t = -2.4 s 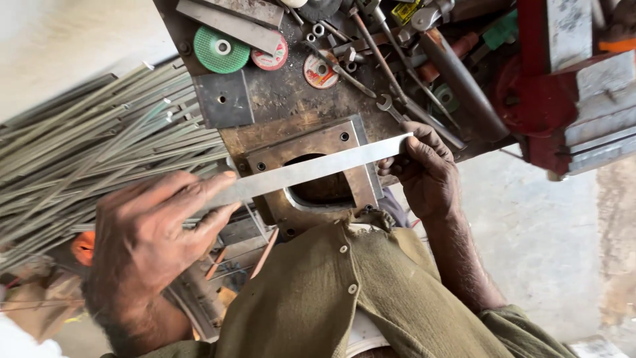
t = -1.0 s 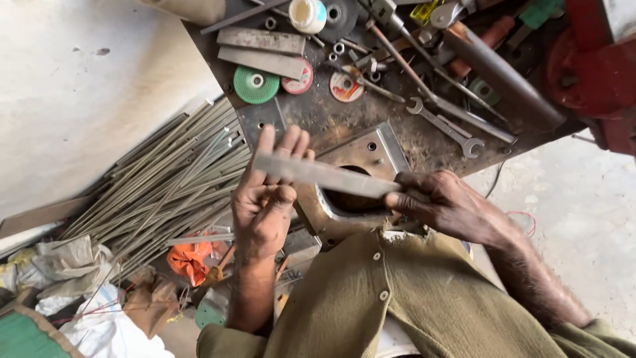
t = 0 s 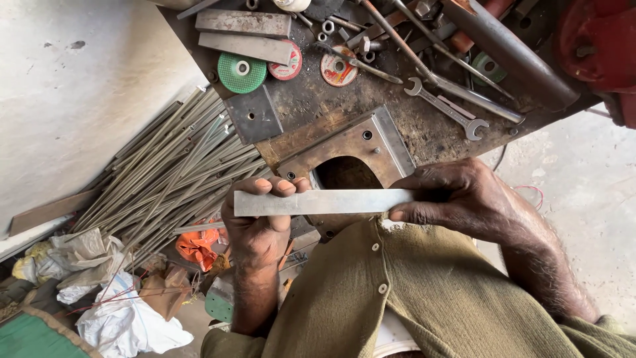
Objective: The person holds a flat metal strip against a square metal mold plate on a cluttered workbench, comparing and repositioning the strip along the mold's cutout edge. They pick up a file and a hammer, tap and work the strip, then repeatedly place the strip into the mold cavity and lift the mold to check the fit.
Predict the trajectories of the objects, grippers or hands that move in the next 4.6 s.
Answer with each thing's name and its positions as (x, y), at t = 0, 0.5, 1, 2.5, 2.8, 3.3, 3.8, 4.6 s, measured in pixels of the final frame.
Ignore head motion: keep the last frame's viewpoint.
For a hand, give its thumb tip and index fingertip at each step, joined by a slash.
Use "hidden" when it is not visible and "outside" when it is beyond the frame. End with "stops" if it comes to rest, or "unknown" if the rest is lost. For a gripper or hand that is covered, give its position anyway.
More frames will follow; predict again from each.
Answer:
flat steel strip: (350, 201) (348, 206) (348, 206) (346, 210) (345, 211) (351, 212) (352, 210) (298, 113)
left hand: (276, 223)/(265, 186) (277, 232)/(264, 200) (281, 231)/(267, 202) (273, 242)/(265, 214) (281, 246)/(269, 220) (293, 241)/(277, 221) (294, 246)/(279, 221) (308, 170)/(312, 162)
right hand: (400, 217)/(393, 196) (400, 217)/(390, 196) (400, 214)/(389, 198) (388, 218)/(384, 190) (393, 218)/(383, 189) (397, 215)/(386, 192) (400, 215)/(389, 191) (322, 184)/(312, 154)

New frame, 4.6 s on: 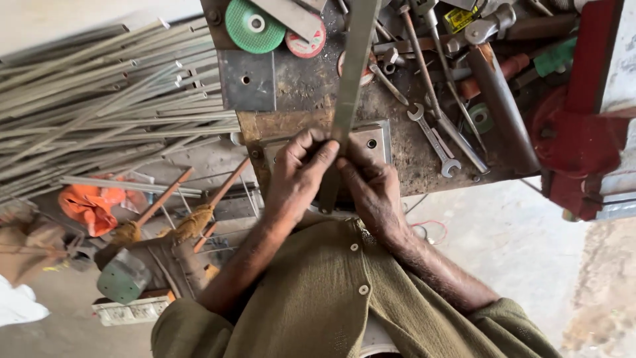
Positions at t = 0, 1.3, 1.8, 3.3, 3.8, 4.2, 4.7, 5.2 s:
flat steel strip: (349, 89) (267, 134) (267, 134) (267, 138) (267, 139) stops
left hand: (333, 147)/(336, 141) (254, 138)/(253, 131) (253, 134)/(251, 129) (257, 139)/(256, 135) (256, 139)/(255, 135) (258, 140)/(256, 134) stops
right hand: (343, 165)/(342, 133) (337, 119)/(337, 114) (346, 120)/(343, 114) (348, 120)/(345, 116) (349, 121)/(346, 117) (356, 124)/(353, 119) stops

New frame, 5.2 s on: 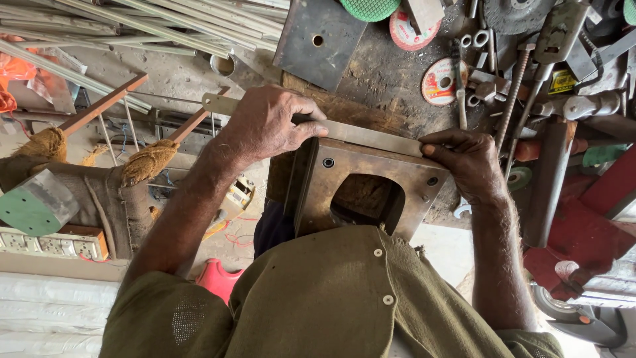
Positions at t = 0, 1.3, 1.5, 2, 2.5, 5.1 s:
flat steel strip: (326, 128) (373, 203) (363, 284) (403, 254) (411, 220) hidden
left hand: (325, 134)/(319, 122) (407, 294)/(401, 278) (387, 315)/(388, 297) (338, 263)/(337, 248) (331, 214)/(335, 196) (339, 186)/(328, 200)
right hand: (426, 150)/(426, 140) (386, 276)/(428, 266) (394, 300)/(414, 306) (425, 261)/(430, 263) (438, 223)/(440, 220) unknown

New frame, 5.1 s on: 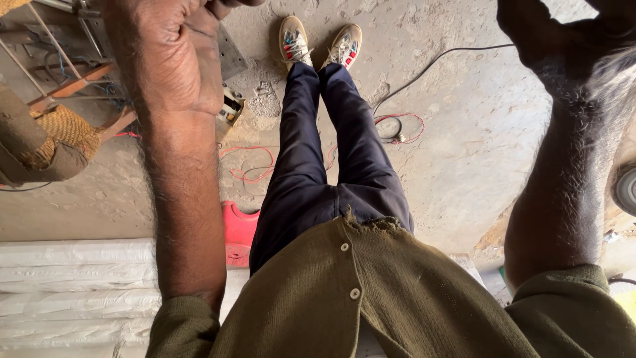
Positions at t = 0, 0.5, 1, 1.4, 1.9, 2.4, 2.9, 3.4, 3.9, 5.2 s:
flat steel strip: hidden hidden outside (405, 106) outside hidden outside stops
left hand: outside/(175, 22) outside/(170, 23) (224, 28)/(230, 19) (303, 164)/(301, 136) (249, 120)/(253, 99) (106, 71)/(101, 45) unknown

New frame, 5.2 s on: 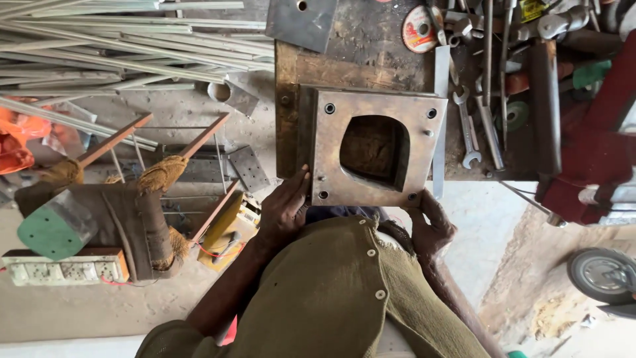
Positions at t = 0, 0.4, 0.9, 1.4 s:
long rusty threaded bolt: (488, 52) (488, 52) (488, 52) (568, 29)
left hand: (302, 197)/(307, 174) (311, 195)/(310, 171) (328, 206)/(311, 183) (351, 238)/(337, 213)
right hand: (410, 207)/(425, 192) (409, 208)/(427, 187) (491, 83)/(511, 73) (565, 50)/(547, 48)

